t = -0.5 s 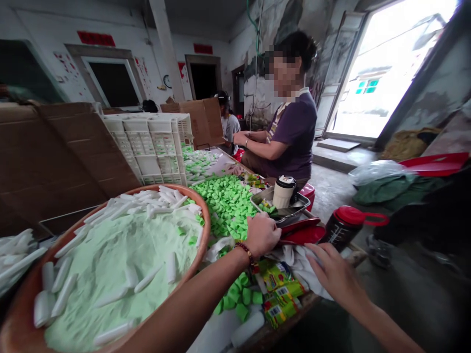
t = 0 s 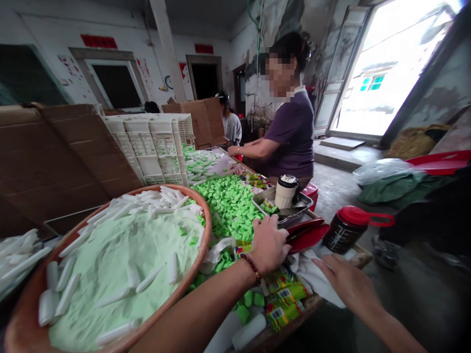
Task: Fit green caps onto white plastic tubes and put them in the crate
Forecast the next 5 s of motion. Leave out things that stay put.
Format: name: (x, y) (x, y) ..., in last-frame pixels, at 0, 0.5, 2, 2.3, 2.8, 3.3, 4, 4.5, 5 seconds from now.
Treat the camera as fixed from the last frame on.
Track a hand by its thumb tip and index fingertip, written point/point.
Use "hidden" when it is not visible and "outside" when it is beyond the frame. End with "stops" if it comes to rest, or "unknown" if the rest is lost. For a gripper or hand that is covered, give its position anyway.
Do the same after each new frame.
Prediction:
black smartphone: hidden hidden (199, 297) (197, 300) (194, 303) (192, 305) (190, 309) (165, 325) (139, 342)
dark red wallet: (305, 235) (304, 239) (298, 228) stops
left hand: (293, 246)/(289, 240) (304, 252)/(284, 234) (175, 297)/(193, 290) (174, 299)/(191, 291) (173, 302)/(190, 293) (169, 306)/(188, 295) (164, 306)/(185, 294) (111, 348)/(131, 301) outside
right hand: (321, 260)/(326, 266) (306, 226)/(306, 232) (221, 319)/(220, 311) (218, 321)/(217, 316) (215, 328)/(216, 319) (214, 328)/(213, 321) (209, 334)/(209, 325) unknown

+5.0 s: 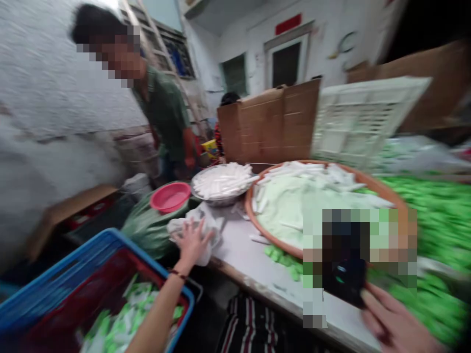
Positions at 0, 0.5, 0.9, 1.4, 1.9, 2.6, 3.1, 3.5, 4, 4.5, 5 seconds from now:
black smartphone: (344, 263) (341, 259) (353, 262) (350, 261) (362, 266) (339, 259) (349, 258) (362, 259) (376, 262) (428, 272) (448, 281)
grey-white cloth: (196, 231) (202, 228) (206, 228) (206, 227) (206, 223) (211, 226) stops
left hand: (213, 233)/(208, 221) (211, 226)/(209, 235) (211, 225)/(209, 226) (212, 234)/(209, 230) (208, 220)/(204, 232) (258, 247)/(257, 234) (255, 250)/(255, 240) (259, 251)/(259, 242) (266, 252)/(266, 244) (281, 255)/(281, 245) (306, 258)/(306, 247)
right hand: (364, 289)/(359, 283) (363, 293)/(355, 283) (371, 294)/(365, 286) (370, 292)/(362, 285) (384, 299)/(373, 290) (358, 286)/(352, 282) (367, 286)/(359, 280) (384, 291)/(374, 283) (400, 295)/(388, 285) (457, 314)/(443, 303) outside/(462, 311)

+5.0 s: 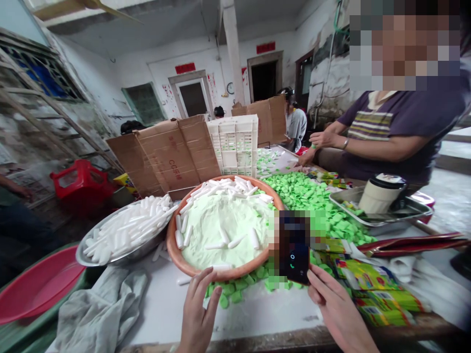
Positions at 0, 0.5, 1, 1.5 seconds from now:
black smartphone: (294, 249) (303, 248) (307, 247) (319, 242)
left hand: (218, 287)/(217, 274) (276, 271)/(277, 256) (285, 270)/(285, 257) (298, 261)/(299, 251)
right hand: (309, 272)/(305, 266) (320, 272)/(316, 266) (325, 272)/(320, 265) (344, 265)/(336, 258)

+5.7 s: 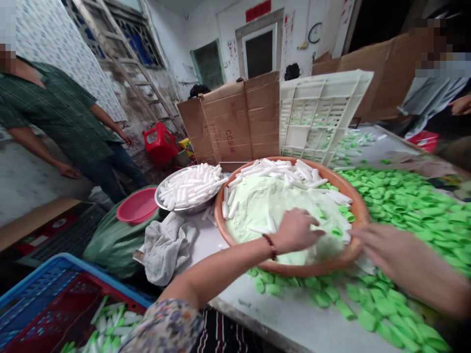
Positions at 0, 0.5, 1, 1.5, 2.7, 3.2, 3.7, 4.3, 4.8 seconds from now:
bunch of white plastic tubes: hidden (277, 221) (264, 227) (277, 215) (266, 210) (271, 209) (271, 179) (267, 208) (264, 203)
left hand: (328, 233)/(320, 228) (274, 226)/(269, 224) (255, 232)/(255, 234) (275, 214)/(270, 219) (256, 212)/(256, 215) (266, 207)/(264, 210) (273, 179)/(267, 182) (280, 210)/(278, 208) (279, 206)/(279, 205)
right hand: (363, 247)/(349, 236) (295, 213)/(307, 227) (283, 220)/(288, 227) (286, 222)/(293, 230) (281, 213)/(283, 216) (277, 205)/(278, 207) (275, 183)/(276, 181) (273, 219)/(274, 203) (270, 213)/(271, 199)

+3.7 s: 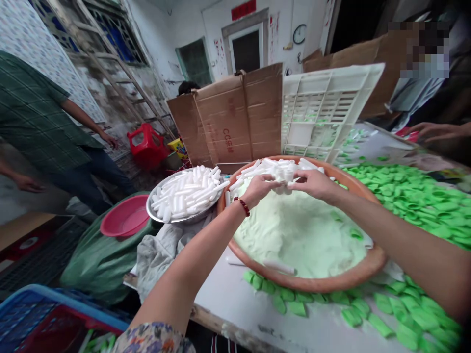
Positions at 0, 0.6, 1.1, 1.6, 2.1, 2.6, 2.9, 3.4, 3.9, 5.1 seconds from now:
bunch of white plastic tubes: (283, 182) (281, 215) (277, 210) (278, 226) (347, 313) (342, 325) (338, 325) (336, 324) (343, 339) (340, 336)
left hand: (287, 183)/(279, 186) (298, 218)/(293, 215) (297, 213)/(294, 211) (292, 236)/(283, 228) (383, 350)/(360, 326) (360, 351)/(354, 338) (356, 350)/(350, 337) outside/(350, 338) outside (356, 352)/(354, 347)
right hand: (288, 186)/(287, 184) (288, 228)/(287, 209) (284, 221)/(283, 205) (290, 229)/(288, 215) (428, 333)/(413, 324) (407, 315)/(407, 314) (427, 325)/(416, 312) (386, 338)/(382, 334) (382, 346)/outside (414, 327)/(412, 328)

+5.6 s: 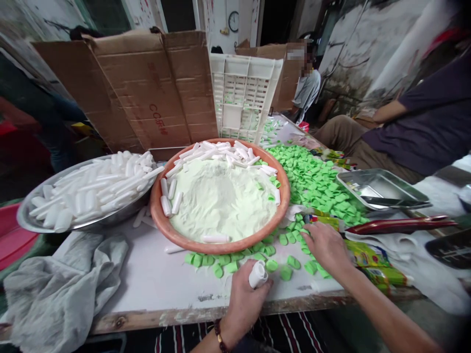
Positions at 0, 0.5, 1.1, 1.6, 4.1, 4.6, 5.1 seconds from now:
green cap: hidden hidden (298, 245) (273, 254) hidden hidden (253, 270)
right hand: (306, 231)/(305, 231) (303, 239)/(302, 235) (297, 244)/(292, 238) (275, 258)/(269, 254) (298, 175)/(302, 177) (292, 190)/(295, 185) (299, 189)/(299, 184)

